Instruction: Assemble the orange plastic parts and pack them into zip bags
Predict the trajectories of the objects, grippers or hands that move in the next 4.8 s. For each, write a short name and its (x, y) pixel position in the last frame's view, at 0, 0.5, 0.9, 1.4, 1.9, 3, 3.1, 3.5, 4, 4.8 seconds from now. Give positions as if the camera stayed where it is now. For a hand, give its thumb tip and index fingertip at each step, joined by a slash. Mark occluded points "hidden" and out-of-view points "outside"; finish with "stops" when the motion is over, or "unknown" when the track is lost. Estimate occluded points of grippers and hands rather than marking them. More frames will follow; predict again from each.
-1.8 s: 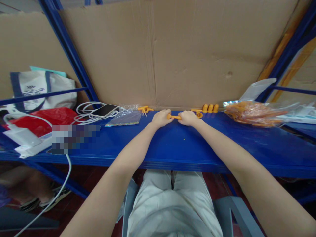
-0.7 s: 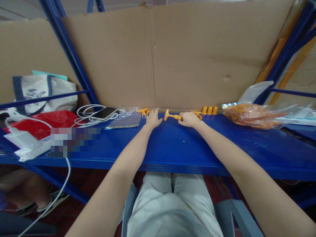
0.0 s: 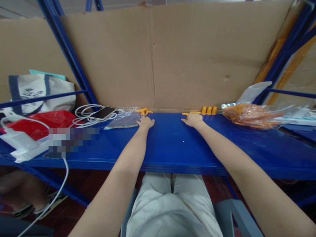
orange T-handle corkscrew: hidden hidden hidden (161, 118) (158, 117) (157, 119) (157, 118) (156, 118) (167, 121) (170, 123)
left hand: (153, 119)/(149, 117) (150, 118)/(149, 116) (154, 120)/(156, 120) (161, 119)/(165, 118) (154, 120)/(156, 118) (155, 121)/(154, 117) (154, 121)/(154, 117) (153, 121)/(153, 118) (164, 121)/(166, 122) (167, 123)/(168, 123)
right hand: (182, 119)/(189, 116) (190, 110)/(194, 114) (189, 111)/(193, 115) (189, 112)/(193, 116) (189, 112)/(192, 116) (189, 113)/(192, 116) (188, 113)/(192, 116) (195, 111)/(197, 113) (201, 113)/(201, 114) (199, 117)/(204, 106)

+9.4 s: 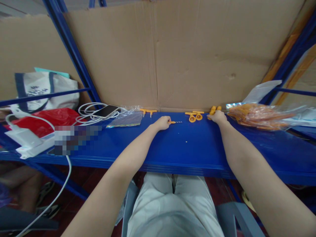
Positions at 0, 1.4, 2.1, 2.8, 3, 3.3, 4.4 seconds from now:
orange plastic sleeve: (211, 114) (212, 112) (191, 117) (189, 116) (185, 117) stops
left hand: (169, 123)/(170, 123) (164, 125)/(166, 122) (167, 123)/(169, 119) (166, 122)/(169, 118) stops
right hand: (207, 116)/(212, 115) (209, 117)/(210, 111) (193, 119)/(189, 116) (190, 119)/(186, 116) (187, 120)/(182, 117) (186, 120)/(182, 117) (186, 119)/(184, 114)

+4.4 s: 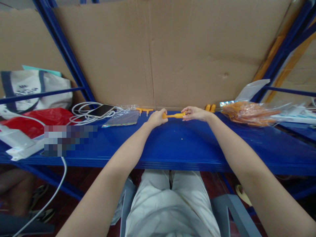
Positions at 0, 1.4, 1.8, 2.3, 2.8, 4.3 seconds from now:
orange T-handle corkscrew: (169, 116) (169, 116) (168, 115) (169, 115) (169, 115) (182, 111)
left hand: (165, 120)/(166, 115) (165, 119)/(166, 114) (165, 118)/(165, 114) (165, 118)/(165, 114) (165, 118)/(165, 114) (158, 118)/(158, 119)
right hand: (181, 117)/(180, 112) (179, 112)/(182, 118) (179, 111)/(180, 116) (180, 114)/(180, 115) (179, 114)/(181, 115) (182, 115)/(181, 114)

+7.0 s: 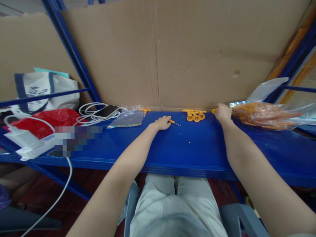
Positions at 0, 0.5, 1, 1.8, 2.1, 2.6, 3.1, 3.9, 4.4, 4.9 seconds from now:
orange T-handle corkscrew: (172, 122) (172, 122) (173, 122) (172, 121) (172, 122) (172, 121) (173, 122) (176, 120) (177, 120) (177, 117)
orange plastic sleeve: (214, 111) (212, 111) (214, 112) (217, 112) (216, 112) (217, 115) (212, 115) (194, 116) (189, 117) (188, 116)
right hand: (218, 109)/(216, 108) (215, 107)/(212, 106) (214, 110)/(212, 110) (212, 114)/(215, 107) (210, 116)/(213, 115) (210, 119)/(213, 118) (207, 119)/(211, 118) (198, 119)/(192, 114) (190, 121)/(185, 117) (189, 120)/(186, 114)

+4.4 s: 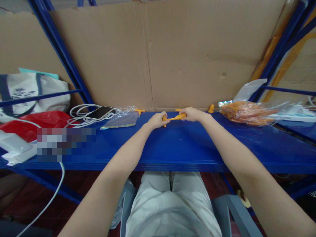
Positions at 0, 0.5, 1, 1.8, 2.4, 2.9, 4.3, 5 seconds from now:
right hand: (182, 120)/(178, 117) (181, 119)/(178, 113) (179, 113)/(180, 116) (180, 115)/(181, 115) (180, 108)/(180, 120) (179, 118)/(181, 114) (177, 115)/(181, 118) (178, 118)/(179, 115)

